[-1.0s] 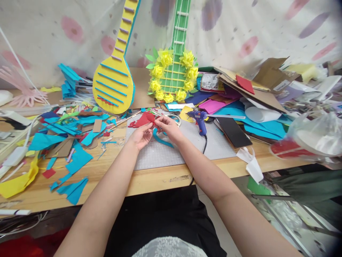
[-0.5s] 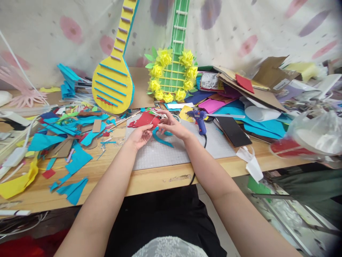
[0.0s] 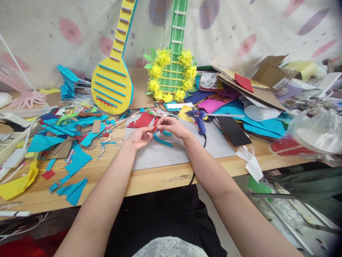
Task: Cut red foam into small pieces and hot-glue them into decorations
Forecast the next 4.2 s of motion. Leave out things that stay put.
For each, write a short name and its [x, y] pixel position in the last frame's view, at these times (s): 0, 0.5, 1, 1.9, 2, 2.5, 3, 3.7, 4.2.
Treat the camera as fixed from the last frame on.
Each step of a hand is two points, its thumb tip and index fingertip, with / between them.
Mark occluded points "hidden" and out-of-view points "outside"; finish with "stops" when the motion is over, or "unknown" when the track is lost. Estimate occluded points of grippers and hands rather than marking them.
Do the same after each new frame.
left hand: [152, 129]/[154, 126] [153, 128]/[155, 127] [153, 126]/[153, 125] [151, 124]/[151, 123] [151, 123]/[152, 122] [151, 123]/[151, 122] [152, 123]/[152, 123] [153, 121]/[151, 122] [153, 120]/[149, 123]
right hand: [157, 127]/[158, 127] [156, 127]/[159, 124] [155, 124]/[158, 118] stops

